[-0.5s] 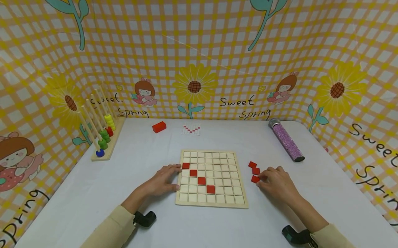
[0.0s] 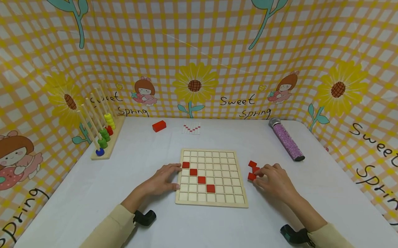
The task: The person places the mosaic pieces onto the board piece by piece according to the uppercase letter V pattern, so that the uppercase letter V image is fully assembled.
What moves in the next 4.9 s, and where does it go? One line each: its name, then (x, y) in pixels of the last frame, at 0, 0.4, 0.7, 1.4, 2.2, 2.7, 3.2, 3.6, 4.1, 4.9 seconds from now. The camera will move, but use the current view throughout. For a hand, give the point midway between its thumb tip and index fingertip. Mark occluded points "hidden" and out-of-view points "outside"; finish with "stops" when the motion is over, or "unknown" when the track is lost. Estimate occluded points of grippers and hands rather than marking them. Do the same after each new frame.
red square mosaic tile: (252, 177) (242, 176) (234, 176) (223, 178) (219, 180) stops
right hand: (264, 177) (255, 176) (248, 176) (236, 178) (232, 179) (231, 179) (231, 180) (233, 178) (243, 172) (260, 167)

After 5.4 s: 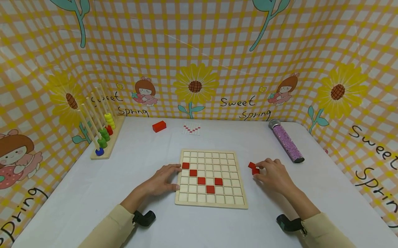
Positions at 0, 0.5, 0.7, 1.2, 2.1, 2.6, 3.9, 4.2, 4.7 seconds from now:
red square mosaic tile: (256, 172) (256, 172) (256, 173) (256, 173) (254, 173) (246, 172) (227, 174) stops
right hand: (265, 170) (266, 171) (266, 172) (268, 173) (266, 172) (258, 172) (240, 173) stops

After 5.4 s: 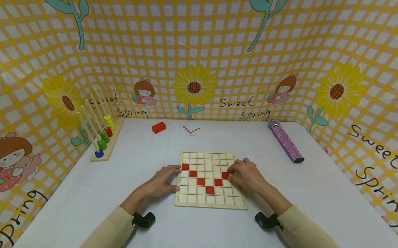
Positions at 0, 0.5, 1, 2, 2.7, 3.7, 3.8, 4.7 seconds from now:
red square mosaic tile: (251, 165) (251, 165) (251, 165) (252, 166) (252, 165) (252, 165) (252, 165) (238, 167)
right hand: (239, 173) (245, 168) (256, 164) (263, 165) (264, 165) (264, 165) (264, 165) (250, 166)

